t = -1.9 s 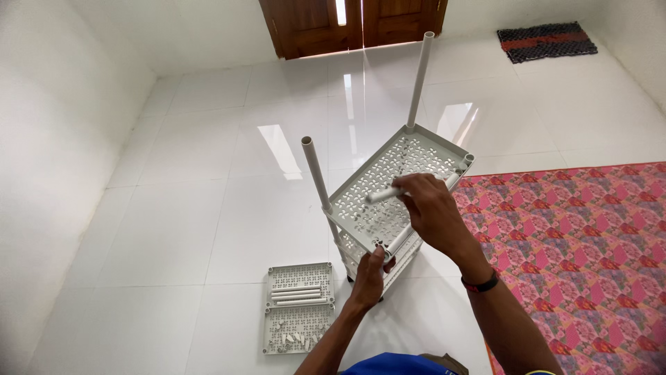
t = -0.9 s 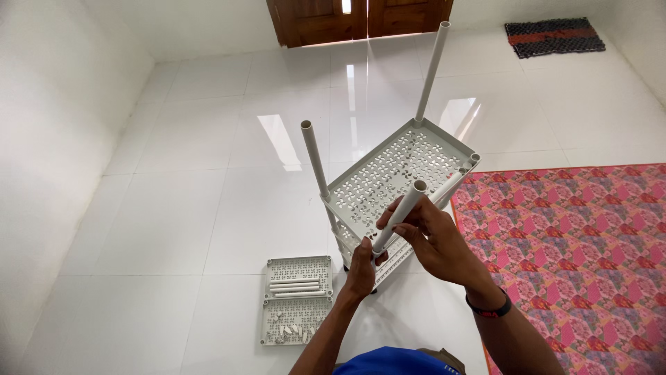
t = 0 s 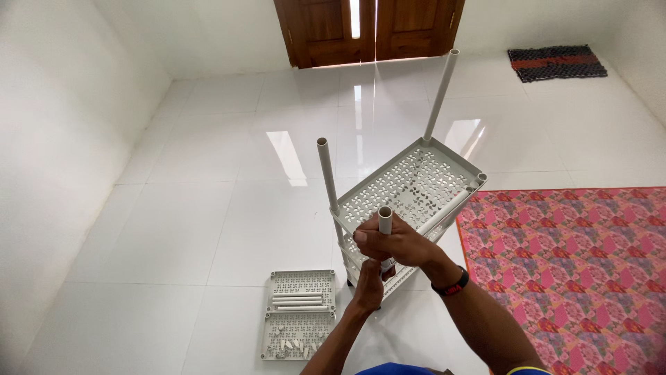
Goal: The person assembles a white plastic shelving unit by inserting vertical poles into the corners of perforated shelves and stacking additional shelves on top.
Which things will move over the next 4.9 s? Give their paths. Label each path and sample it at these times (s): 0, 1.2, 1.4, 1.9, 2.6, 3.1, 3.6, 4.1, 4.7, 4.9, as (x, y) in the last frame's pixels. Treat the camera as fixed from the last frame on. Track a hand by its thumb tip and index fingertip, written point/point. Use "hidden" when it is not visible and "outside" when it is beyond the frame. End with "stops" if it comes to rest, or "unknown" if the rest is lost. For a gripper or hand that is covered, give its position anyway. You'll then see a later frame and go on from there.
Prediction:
white plastic pole: (385, 237) (386, 252) (385, 245) (383, 250) (386, 248) (387, 249) (380, 248) stops
left hand: (374, 253)/(384, 274) (384, 257)/(385, 251) (372, 249)/(386, 261) (368, 249)/(387, 259) (375, 253)/(384, 267) (373, 249)/(386, 255) (373, 253)/(381, 268) (369, 252)/(383, 254) (368, 252)/(382, 267) (373, 255)/(382, 252)
right hand: (358, 233)/(384, 249) (363, 227)/(377, 257) (355, 246)/(378, 259) (355, 253)/(382, 266) (371, 264)/(395, 259) (359, 236)/(376, 262) (363, 264)/(388, 260) (359, 238)/(369, 262) (356, 253)/(378, 267) (358, 238)/(371, 263)

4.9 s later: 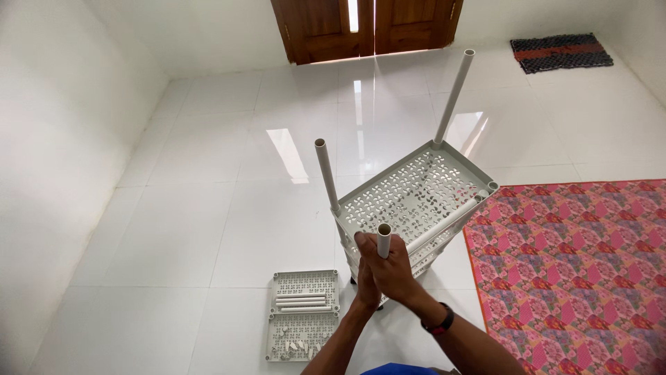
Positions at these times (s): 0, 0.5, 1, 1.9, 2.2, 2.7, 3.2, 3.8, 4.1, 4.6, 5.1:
left hand: (375, 254)/(385, 250) (376, 255)/(384, 266) (377, 257)/(387, 261) (368, 250)/(382, 262) (367, 255)/(377, 252) (371, 249)/(383, 255) (369, 250)/(386, 257) (372, 254)/(381, 269) (369, 250)/(383, 265) (378, 254)/(384, 268) (374, 256)/(379, 244)
right hand: (360, 239)/(373, 263) (382, 264)/(387, 266) (360, 239)/(373, 263) (354, 253)/(383, 266) (354, 234)/(367, 261) (354, 244)/(374, 259) (359, 236)/(375, 261) (364, 266)/(387, 264) (353, 251)/(376, 266) (359, 261)/(383, 267) (359, 233)/(368, 259)

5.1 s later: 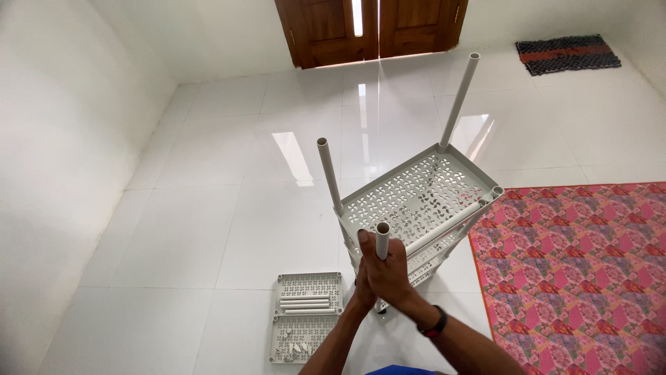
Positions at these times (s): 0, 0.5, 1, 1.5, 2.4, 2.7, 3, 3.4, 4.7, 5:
white plastic shelving unit: (415, 217) (414, 216) (417, 216) (418, 216) (409, 220) (407, 222) (404, 223) (387, 223) (383, 221) (381, 222)
white plastic pole: (382, 252) (382, 255) (381, 252) (387, 256) (318, 204) stops
white plastic pole: (441, 229) (441, 229) (441, 229) (441, 229) (441, 229) (422, 250) (407, 249) (497, 197) (539, 173) (549, 173)
left hand: (377, 259)/(382, 247) (379, 256)/(383, 270) (380, 253)/(382, 241) (379, 255)/(385, 269) (373, 247)/(379, 258) (356, 237)/(363, 252) (342, 228)/(340, 243) (324, 219)/(320, 232) (459, 252)/(469, 242) (452, 235)/(463, 247)
right hand: (361, 236)/(370, 261) (367, 269)/(390, 263) (360, 229)/(366, 257) (361, 266)/(391, 268) (413, 242)/(416, 227) (418, 251)/(420, 237) (400, 251)/(405, 237) (457, 206)/(447, 201) (482, 211)/(475, 214) (480, 213)/(474, 216)

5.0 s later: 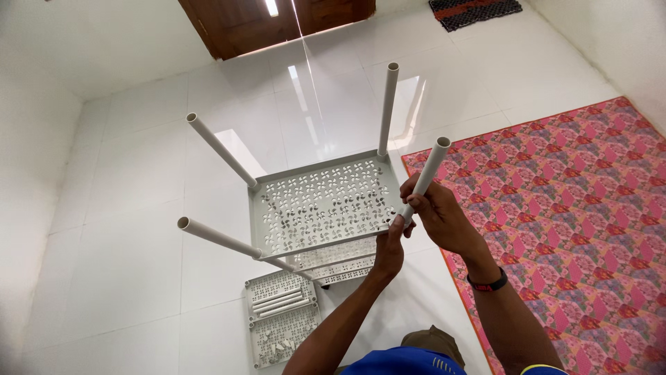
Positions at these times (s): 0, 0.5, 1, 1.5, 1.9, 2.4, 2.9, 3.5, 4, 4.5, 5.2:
white plastic pole: (425, 181) (423, 196) (412, 184) (399, 186) (394, 194) (392, 206) (395, 206) (390, 209) (397, 212) (393, 214) (402, 210)
left hand: (397, 217)/(409, 225) (390, 222)/(403, 233) (394, 226)/(400, 240) (395, 224)/(401, 236) (402, 233)/(406, 244) (406, 236)/(407, 246) (410, 238)/(409, 242) (411, 236)/(409, 240) (411, 244)/(412, 248) (413, 237)/(416, 242) (415, 240)/(413, 235)
right hand: (410, 197)/(406, 200) (397, 189)/(413, 207) (389, 179)/(401, 210) (389, 215)/(413, 216) (385, 199)/(406, 222) (387, 210)/(408, 226) (385, 200)/(406, 226) (403, 229)/(420, 229) (389, 199)/(398, 229) (403, 222)/(422, 228) (392, 189)/(398, 222)

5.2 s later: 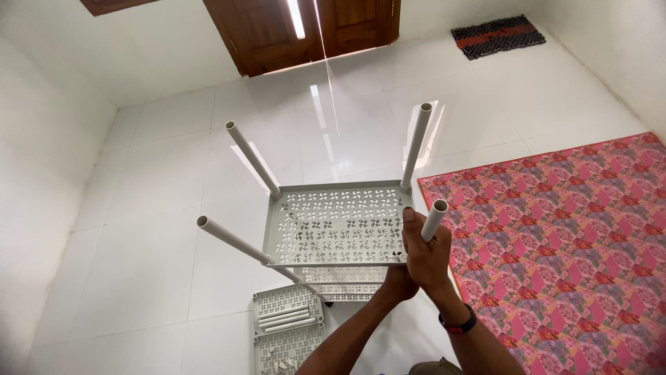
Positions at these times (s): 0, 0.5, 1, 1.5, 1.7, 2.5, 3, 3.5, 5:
right hand: (407, 213)/(410, 245) (406, 245)/(430, 252) (403, 211)/(408, 245) (412, 245)/(427, 249) (400, 231)/(422, 248) (405, 246)/(426, 255) (395, 218)/(404, 247) (407, 242)/(429, 254) (403, 218)/(410, 246)

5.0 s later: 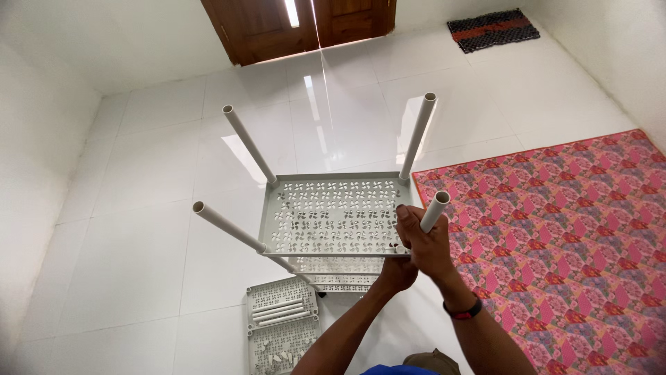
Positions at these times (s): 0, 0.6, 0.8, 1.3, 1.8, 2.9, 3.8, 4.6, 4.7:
right hand: (401, 208)/(408, 237) (402, 234)/(423, 242) (398, 216)/(410, 242) (399, 234)/(410, 245) (395, 211)/(409, 234) (396, 202)/(391, 214) (398, 214)/(404, 232) (411, 240)/(402, 241) (410, 241)/(401, 247)

